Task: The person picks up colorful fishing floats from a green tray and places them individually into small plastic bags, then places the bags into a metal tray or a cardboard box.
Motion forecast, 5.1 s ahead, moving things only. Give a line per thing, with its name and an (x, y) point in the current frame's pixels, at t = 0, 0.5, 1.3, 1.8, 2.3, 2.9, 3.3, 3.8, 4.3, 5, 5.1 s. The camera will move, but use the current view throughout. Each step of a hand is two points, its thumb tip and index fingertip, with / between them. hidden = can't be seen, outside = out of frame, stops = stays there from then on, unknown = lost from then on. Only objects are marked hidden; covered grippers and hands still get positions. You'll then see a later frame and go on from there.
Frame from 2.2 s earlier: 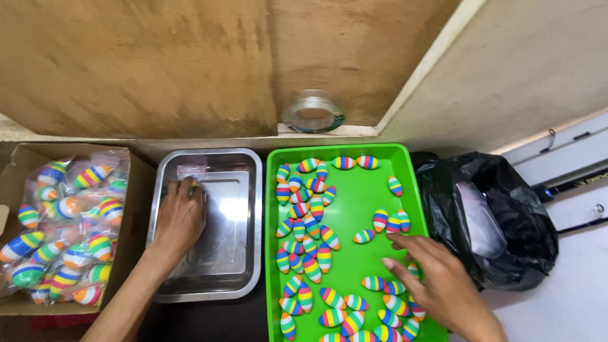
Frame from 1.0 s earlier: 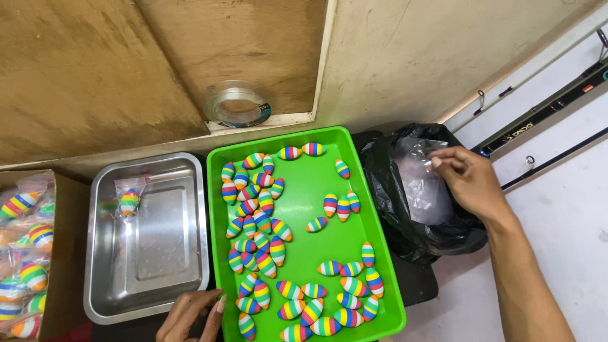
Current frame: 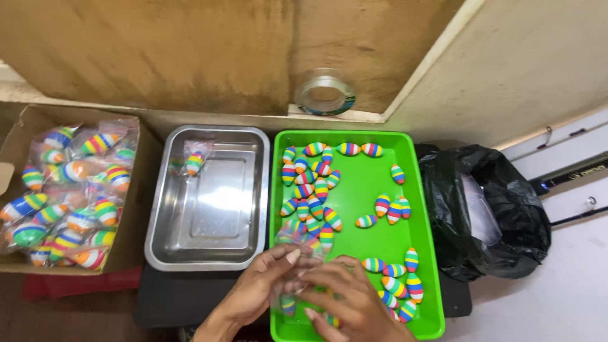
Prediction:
clear zip bag: (296, 266) (291, 299) (298, 306) (302, 308) (300, 299) (309, 295) (315, 288) (315, 283) (327, 282) (299, 275) (295, 273)
left hand: (297, 257)/(308, 254) (298, 291)/(289, 293) (294, 293)/(299, 289) (298, 295)/(298, 294) (296, 288)/(299, 283) (302, 282)/(306, 286) (308, 273)/(307, 276) (313, 273)/(313, 261) (336, 295)/(326, 260) (315, 286)/(308, 253) (308, 279)/(307, 243)
right hand: (308, 309)/(298, 294) (310, 282)/(309, 285) (310, 295)/(310, 282) (320, 293)/(314, 294) (307, 305)/(305, 285) (307, 303)/(309, 301) (322, 289)/(328, 306) (326, 285)/(322, 276) (324, 295)/(320, 287) (374, 277)/(368, 266) (386, 277)/(383, 266)

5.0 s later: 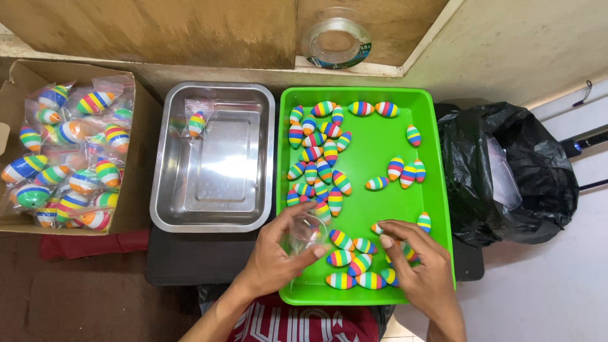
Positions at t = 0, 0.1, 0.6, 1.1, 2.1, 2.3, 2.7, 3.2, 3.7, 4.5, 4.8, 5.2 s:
clear zip bag: (306, 237) (302, 236) (313, 235) (326, 236) (337, 231) (334, 231) (336, 230) (338, 234) (334, 236) (338, 239) (338, 240) (338, 245)
rainbow striped fishing float: (424, 251) (424, 251) (424, 251) (422, 244) (325, 240) (321, 248) (308, 248) (308, 247) (316, 247) (330, 246) stops
left hand: (323, 248)/(315, 215) (315, 241)/(314, 206) (332, 247)/(320, 201) (345, 250)/(328, 202) (346, 250)/(337, 206) (348, 255)/(337, 205) (336, 245)/(331, 228) (341, 265)/(334, 240) (325, 224)/(330, 223) (324, 226)/(324, 227) (325, 232)/(326, 232) (326, 234)/(327, 235)
right hand: (384, 240)/(379, 229) (397, 240)/(394, 229) (433, 252)/(434, 229) (416, 255)/(420, 229) (332, 256)/(331, 235) (338, 245)/(334, 241) (365, 234)/(358, 230) (377, 230)/(368, 235) (361, 241)/(367, 213) (364, 237)/(374, 220) (349, 243)/(353, 234) (347, 243)/(349, 243)

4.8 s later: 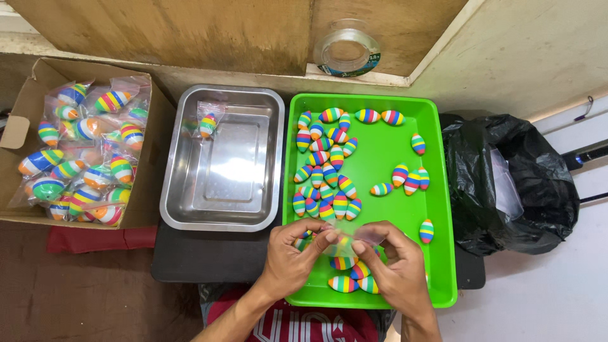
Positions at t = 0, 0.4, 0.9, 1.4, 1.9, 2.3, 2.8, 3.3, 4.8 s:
clear zip bag: (345, 242) (345, 246) (347, 249) (346, 256) (344, 255) (340, 256) (233, 112) stops
rainbow striped fishing float: (340, 245) (339, 247) (339, 250) (335, 255) (331, 261) (324, 271) (233, 140) (232, 134) (227, 133)
left hand: (333, 233)/(333, 233) (334, 235)/(334, 236) (337, 242)/(337, 244) (340, 250)/(341, 247) (326, 235)/(329, 243) (323, 241)/(326, 227) (224, 111)/(224, 112) (225, 120)/(221, 106) (268, 241)/(269, 240)
right hand: (355, 245)/(358, 237) (353, 245)/(355, 245) (350, 249)/(349, 247) (348, 251)/(350, 256) (371, 254)/(377, 261) (370, 247)/(372, 247) (399, 244)/(392, 234) (412, 235)/(411, 228) (532, 188)/(554, 170)

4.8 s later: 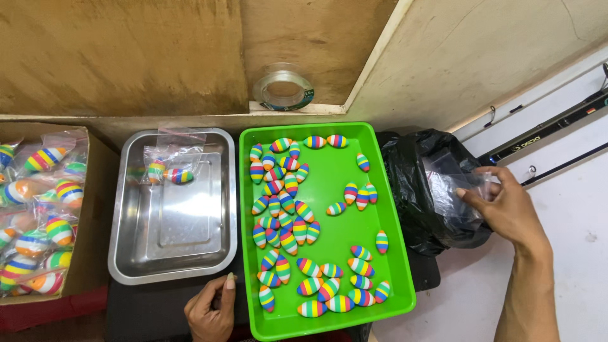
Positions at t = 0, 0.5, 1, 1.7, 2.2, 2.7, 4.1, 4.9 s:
clear zip bag: (465, 192) (495, 198) (332, 301) (304, 326) (299, 320) (303, 331) (284, 300) (311, 287)
rainbow striped fishing float: (360, 267) (360, 267) (360, 267) (360, 267) (360, 267) (360, 267) (360, 267) (346, 273)
left hand: (230, 282)/(232, 279) (231, 283)/(234, 281) (329, 306)/(320, 278) (301, 303)/(304, 304) (290, 302)/(300, 300) (304, 310)/(310, 306) (310, 322)/(283, 268) (329, 292)/(308, 256)
right hand: (459, 193)/(474, 174) (507, 187)/(503, 191) (349, 290)/(346, 287) (327, 299)/(327, 301) (344, 300)/(337, 278) (326, 310)/(330, 316) (360, 289)/(363, 268) (350, 285)/(345, 256)

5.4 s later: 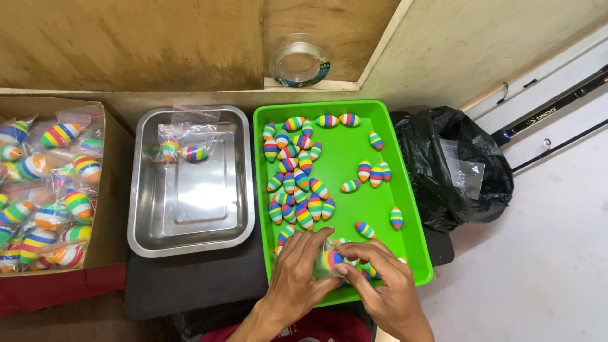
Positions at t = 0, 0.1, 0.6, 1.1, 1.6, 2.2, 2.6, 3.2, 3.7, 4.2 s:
clear zip bag: (329, 259) (326, 261) (331, 265) (335, 259) (340, 251) (344, 254) (341, 254) (304, 244) (207, 128) (207, 133)
rainbow striped fishing float: (333, 259) (322, 265) (330, 279) (332, 284) (332, 260) hidden hidden (291, 256) (209, 146) (213, 148)
left hand: (348, 269)/(331, 231) (347, 268)/(331, 232) (337, 268)/(338, 262) (336, 275)/(336, 256) (325, 237)/(328, 236) (332, 247)/(341, 241) (332, 251)/(339, 248) (281, 224)/(290, 231) (184, 104)/(178, 96) (227, 161)/(229, 133)
right hand: (339, 266)/(340, 259) (341, 270)/(337, 255) (352, 265)/(350, 261) (359, 248)/(358, 247) (362, 248)/(368, 232) (346, 251)/(345, 253) (339, 253)/(346, 256) (360, 241)/(364, 245) (391, 246)/(386, 252) (384, 250)/(381, 259)

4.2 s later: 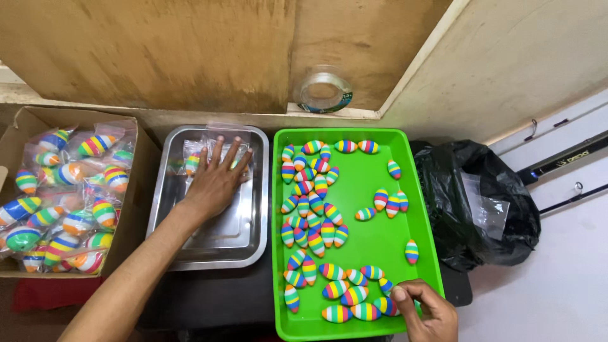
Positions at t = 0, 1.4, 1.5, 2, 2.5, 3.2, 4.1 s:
clear zip bag: (490, 216) (490, 198) (399, 236) (338, 297) (346, 300) (340, 308) (340, 306)
left hand: (246, 178)/(250, 151) (340, 286)/(366, 280) (336, 262)/(371, 256) (330, 301)/(345, 305) (335, 288)/(340, 291) (331, 295)/(342, 289) (342, 307)/(346, 286)
right hand: (399, 287)/(394, 296) (466, 245)/(465, 242) (384, 286)/(377, 276) (356, 292)/(352, 267) (367, 289)/(368, 279) (352, 302)/(348, 302) (355, 311)/(345, 304)

